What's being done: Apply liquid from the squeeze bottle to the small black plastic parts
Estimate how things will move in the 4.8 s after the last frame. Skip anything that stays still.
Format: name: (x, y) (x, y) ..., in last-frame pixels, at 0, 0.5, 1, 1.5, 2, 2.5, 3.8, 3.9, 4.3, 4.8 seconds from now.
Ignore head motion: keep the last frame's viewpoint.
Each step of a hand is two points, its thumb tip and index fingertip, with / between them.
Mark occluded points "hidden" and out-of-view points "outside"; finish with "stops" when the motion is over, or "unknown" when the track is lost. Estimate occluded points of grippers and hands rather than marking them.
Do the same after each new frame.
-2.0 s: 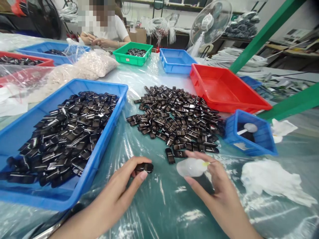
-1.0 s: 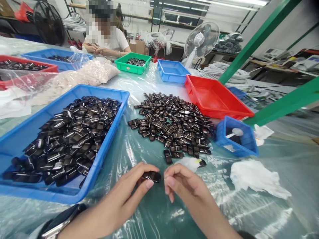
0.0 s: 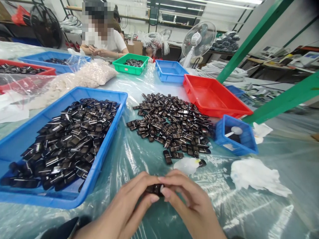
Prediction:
translucent squeeze bottle with yellow nozzle: (187, 165) (187, 165) (187, 165) (187, 165) (184, 168) (185, 171) (191, 190) (191, 190) (190, 191) (189, 188)
small black plastic part: (156, 189) (153, 184) (156, 191) (139, 169) hidden hidden hidden hidden hidden hidden
small black plastic part: hidden hidden hidden hidden hidden (153, 164) (151, 176) (152, 179) (150, 180) (150, 183)
left hand: (155, 193)/(169, 185) (156, 185)/(162, 183) (158, 190)/(166, 194) (134, 174)/(144, 155) (148, 149)/(152, 138) (154, 166)/(159, 159) (153, 180)/(163, 172) (154, 182)/(164, 176) (155, 186)/(161, 175) (158, 188)/(160, 181)
right hand: (164, 189)/(160, 186) (172, 182)/(170, 183) (168, 194)/(169, 195) (174, 199)/(175, 196) (181, 173)/(181, 162) (183, 176)/(181, 164) (183, 195)/(181, 176) (182, 196)/(181, 177) (182, 202)/(180, 178) (185, 199)/(179, 179)

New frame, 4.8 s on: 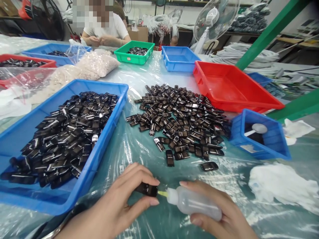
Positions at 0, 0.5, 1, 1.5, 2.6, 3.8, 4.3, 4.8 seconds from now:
translucent squeeze bottle with yellow nozzle: (194, 202) (194, 202) (193, 203) (193, 203) (199, 187) (195, 174) stops
small black plastic part: (148, 189) (147, 189) (148, 190) (148, 194) (135, 171) (152, 215) outside hidden
left hand: (157, 196)/(160, 189) (156, 198)/(158, 191) (157, 195)/(155, 194) (153, 201)/(155, 198) (141, 173)/(143, 173) (149, 222)/(153, 220) (135, 233)/(139, 215) (162, 152)/(156, 140)
right hand: (190, 214)/(183, 187) (190, 212)/(182, 186) (190, 218)/(181, 187) (191, 220)/(182, 188) (195, 192)/(192, 165) (165, 232)/(166, 227) outside (190, 176)/(190, 162)

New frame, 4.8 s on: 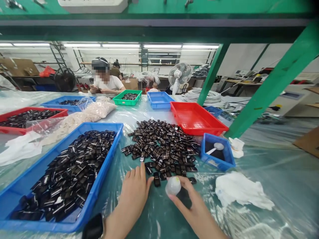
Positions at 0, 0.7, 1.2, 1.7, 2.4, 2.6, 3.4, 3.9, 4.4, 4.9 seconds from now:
translucent squeeze bottle with yellow nozzle: (173, 187) (173, 184) (170, 205) (169, 208) (170, 212) (169, 212) (166, 209) (165, 208) (166, 210) (172, 214)
small black plastic part: (149, 169) (136, 191) (137, 199) (137, 199) (139, 208) (140, 210) (140, 211) (139, 211) (138, 212) (139, 206)
left hand: (150, 175)/(146, 165) (142, 185)/(147, 190) (142, 199)/(144, 201) (138, 201)/(145, 197) (143, 208)/(150, 200) (143, 210)/(150, 201) (143, 212)/(150, 202) (143, 211)/(150, 202) (145, 213)/(150, 201) (138, 209)/(148, 190)
right hand: (171, 192)/(171, 180) (173, 187)/(170, 177) (167, 210)/(164, 194) (167, 217)/(164, 198) (166, 226)/(162, 201) (166, 225)/(162, 202) (165, 223)/(161, 201) (164, 224)/(160, 200) (165, 225)/(160, 202) (170, 233)/(165, 203)

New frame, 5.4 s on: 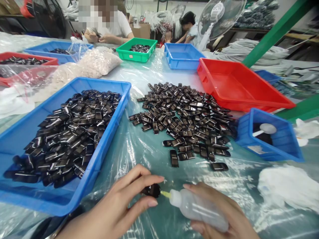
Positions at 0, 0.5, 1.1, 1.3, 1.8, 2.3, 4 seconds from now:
translucent squeeze bottle with yellow nozzle: (199, 208) (198, 208) (198, 208) (201, 209) (202, 174) (196, 168) (196, 168)
small black plastic part: (152, 191) (152, 191) (152, 190) (150, 186) (148, 183) (151, 191) hidden
left hand: (152, 196)/(167, 181) (153, 195)/(165, 180) (152, 197)/(166, 182) (150, 190)/(163, 177) (149, 188)/(162, 174) (150, 194)/(167, 183) (103, 144)/(88, 115)
right hand: (192, 217)/(186, 189) (189, 217)/(184, 190) (188, 217)/(186, 188) (191, 214)/(188, 189) (196, 178)/(199, 163) (171, 187)/(159, 179) (217, 185)/(259, 166)

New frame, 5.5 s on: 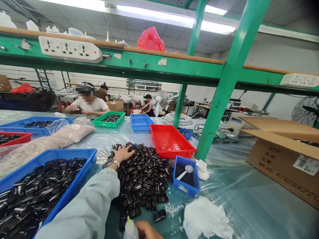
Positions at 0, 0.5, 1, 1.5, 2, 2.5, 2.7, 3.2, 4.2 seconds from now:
left hand: (131, 152)/(130, 148) (127, 164)/(125, 158) outside outside outside outside outside outside outside

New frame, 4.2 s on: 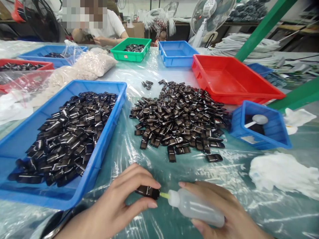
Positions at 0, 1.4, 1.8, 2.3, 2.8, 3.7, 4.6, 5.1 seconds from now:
translucent squeeze bottle with yellow nozzle: (196, 206) (195, 205) (198, 202) (199, 202) (198, 201) (201, 167) stops
small black plastic part: (149, 192) (148, 188) (152, 184) (152, 187) (151, 186) (137, 159) (141, 169) (148, 194)
left hand: (155, 200)/(161, 191) (155, 194)/(162, 180) (147, 185)/(162, 175) (149, 188)/(161, 179) (149, 189)/(161, 180) (135, 159)/(143, 156) (140, 171)/(148, 164) (145, 193)/(160, 188)
right hand: (189, 212)/(181, 185) (189, 211)/(181, 186) (192, 209)/(185, 183) (192, 211)/(182, 183) (193, 210)/(182, 182) (197, 171)/(202, 158) (160, 173)/(157, 179) (160, 194)/(163, 190)

